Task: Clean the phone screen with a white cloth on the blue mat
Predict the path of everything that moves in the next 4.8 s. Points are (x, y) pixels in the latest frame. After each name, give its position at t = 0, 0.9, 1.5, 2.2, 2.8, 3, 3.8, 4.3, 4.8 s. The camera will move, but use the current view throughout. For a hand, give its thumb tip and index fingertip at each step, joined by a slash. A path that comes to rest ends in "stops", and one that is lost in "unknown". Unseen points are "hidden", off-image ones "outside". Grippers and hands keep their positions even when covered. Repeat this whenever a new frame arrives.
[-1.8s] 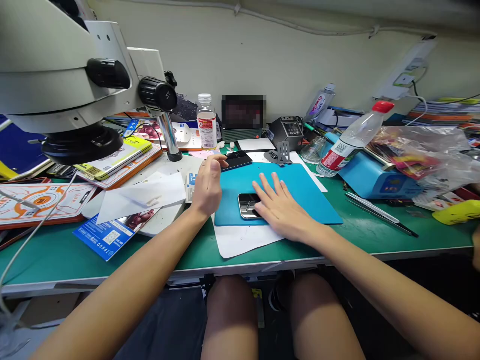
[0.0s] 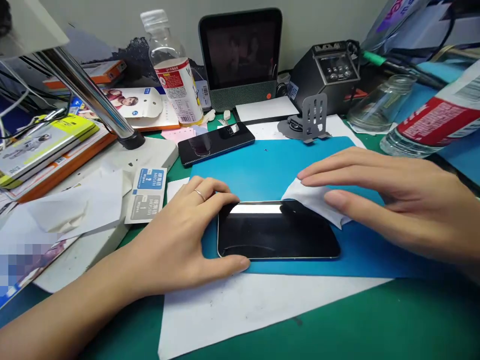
silver-edged smartphone: (277, 230) (276, 220) (272, 225) (264, 269) (210, 273) (273, 287) (281, 309) (203, 272) (237, 286)
white cloth: (317, 200) (311, 203) (311, 203) (328, 201) (261, 219) (260, 244) (229, 249) (253, 219) (288, 220)
left hand: (246, 261)/(244, 207) (244, 259)/(245, 203) (245, 259)/(245, 206) (234, 277)/(226, 208) (234, 268)/(239, 216) (233, 269)/(237, 216) (236, 290)/(244, 192) (238, 289)/(241, 206) (237, 279)/(241, 209)

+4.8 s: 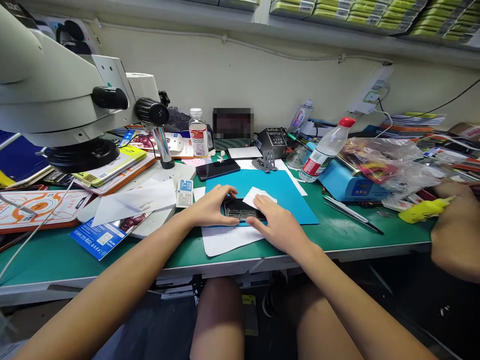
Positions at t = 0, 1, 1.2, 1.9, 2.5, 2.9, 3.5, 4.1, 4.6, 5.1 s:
white cloth: (258, 198) (269, 209) (267, 203) (259, 201) (267, 207) (266, 201) (267, 204) (262, 206) (263, 207) (263, 210)
right hand: (249, 222)/(252, 205) (254, 235)/(259, 211) (253, 233)/(258, 207) (250, 228)/(252, 203) (257, 235)/(260, 207) (253, 232)/(257, 204) (252, 230)/(257, 209) (252, 226)/(256, 212) (248, 227)/(255, 209) (248, 233)/(256, 212)

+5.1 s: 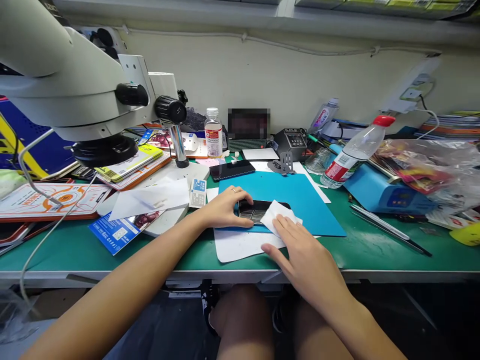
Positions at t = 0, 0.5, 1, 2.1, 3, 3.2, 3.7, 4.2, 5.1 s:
silver-edged smartphone: (259, 212) (259, 213) (271, 213) (260, 213) (275, 212) (276, 212) (282, 213) (267, 215) (267, 215)
white cloth: (280, 217) (274, 218) (256, 214) (278, 208) (258, 219) (248, 204) (249, 207) (287, 208) (288, 209)
left hand: (254, 224)/(253, 207) (254, 224)/(251, 204) (254, 230)/(256, 202) (261, 236)/(260, 201) (244, 186)/(256, 193) (242, 186)/(254, 192) (242, 185)/(254, 196) (250, 192)/(254, 201) (251, 205)/(253, 202)
right hand: (262, 242)/(271, 219) (255, 241)/(265, 216) (233, 252)/(242, 224) (263, 234)/(267, 212) (245, 256)/(248, 225) (232, 233)/(236, 211) (234, 238)/(237, 212) (277, 227)/(277, 211) (273, 233)/(281, 211)

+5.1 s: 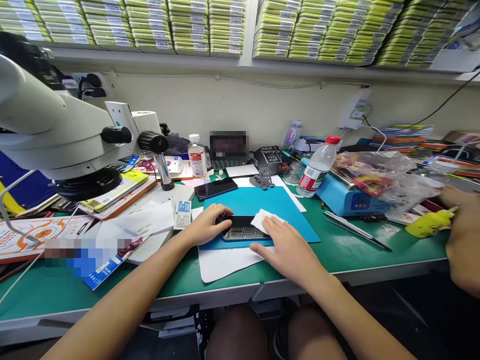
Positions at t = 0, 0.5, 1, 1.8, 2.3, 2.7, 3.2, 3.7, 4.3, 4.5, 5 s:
white cloth: (265, 221) (270, 224) (271, 222) (276, 229) (275, 229) (232, 216) (233, 222) (235, 224) (277, 219) (276, 207) (267, 224)
left hand: (232, 221)/(234, 217) (231, 221)/(234, 218) (231, 220)/(233, 217) (232, 221)/(233, 204) (218, 201)/(233, 205) (213, 198)/(230, 200) (214, 201)/(232, 208) (217, 202)/(232, 210) (236, 243)/(235, 213) (232, 239)/(235, 216) (230, 238)/(233, 215)
right hand: (253, 246)/(261, 223) (256, 248)/(262, 225) (256, 243)/(260, 226) (260, 256)/(265, 230) (262, 255)/(266, 231) (214, 243)/(224, 223) (207, 256)/(214, 225) (227, 249)/(224, 230) (286, 219)/(279, 219) (282, 211)/(276, 211) (254, 219)/(247, 213)

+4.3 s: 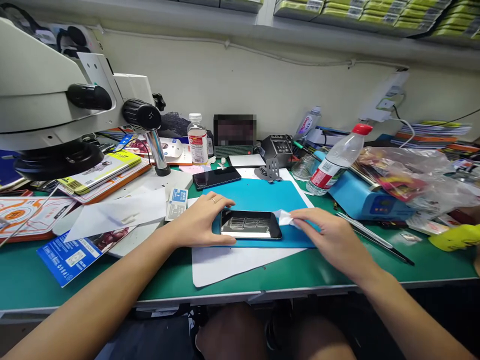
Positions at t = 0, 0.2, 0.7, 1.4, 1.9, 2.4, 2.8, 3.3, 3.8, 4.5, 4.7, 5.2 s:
silver-edged smartphone: (251, 225) (250, 223) (250, 221) (246, 210) (238, 207) (227, 198) stops
white cloth: (284, 217) (284, 204) (274, 221) stops
left hand: (236, 242)/(237, 207) (231, 237)/(236, 210) (229, 235)/(234, 209) (242, 225)/(236, 185) (243, 230)/(236, 177) (238, 211)/(232, 173) (238, 214)/(233, 180) (239, 216)/(232, 176) (240, 217)/(234, 179) (240, 216)/(234, 181) (239, 216)/(234, 185) (239, 216)/(234, 180)
right hand: (297, 219)/(289, 218) (293, 209)/(285, 208) (258, 215)/(250, 207) (245, 225)/(236, 191) (247, 210)/(240, 178) (230, 199)/(220, 171) (229, 201)/(219, 173) stops

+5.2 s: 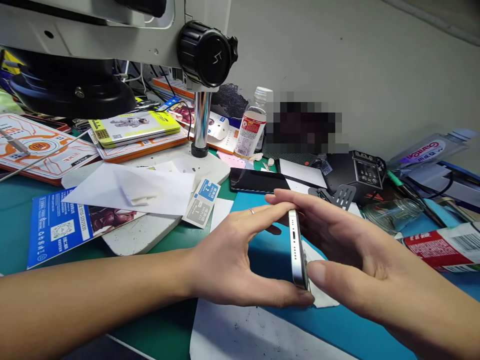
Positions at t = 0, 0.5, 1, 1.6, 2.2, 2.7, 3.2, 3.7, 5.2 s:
silver-edged smartphone: (299, 254) (297, 256) (295, 256) (290, 257) (287, 249) (305, 270) (317, 304) (315, 305) (298, 305)
white cloth: (319, 282) (319, 282) (319, 282) (319, 282) (319, 282) (319, 282) (319, 282) (319, 282) (302, 274)
clear screen protector: hidden hidden hidden hidden (297, 251) (452, 251) (347, 234) (326, 232) (336, 251)
left hand: (314, 303)/(318, 221) (309, 303)/(311, 219) (303, 298)/(315, 212) (298, 304)/(310, 218) (288, 289)/(305, 210) (283, 282)/(290, 225) (279, 322)/(300, 242) (275, 323)/(304, 262) (272, 325)/(293, 260)
right hand: (297, 255)/(278, 193) (299, 255)/(280, 193) (300, 255)/(284, 189) (302, 269)/(296, 188) (298, 284)/(292, 205) outside/(475, 182) (387, 246)/(382, 212) (358, 261)/(348, 224) outside/(304, 296)

